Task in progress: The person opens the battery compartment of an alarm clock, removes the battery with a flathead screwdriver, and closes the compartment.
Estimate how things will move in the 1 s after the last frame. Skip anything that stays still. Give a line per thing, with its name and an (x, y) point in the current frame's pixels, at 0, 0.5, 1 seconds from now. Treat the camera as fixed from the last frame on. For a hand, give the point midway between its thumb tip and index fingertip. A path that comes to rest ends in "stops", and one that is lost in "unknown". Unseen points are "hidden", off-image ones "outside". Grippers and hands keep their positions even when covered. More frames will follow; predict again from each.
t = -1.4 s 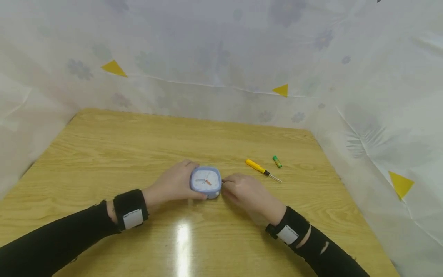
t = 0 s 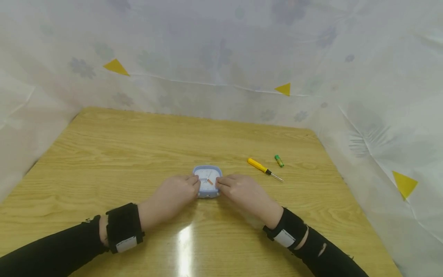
light blue alarm clock: (208, 181) (207, 175) (207, 171)
right hand: (221, 189) (220, 183) (220, 179)

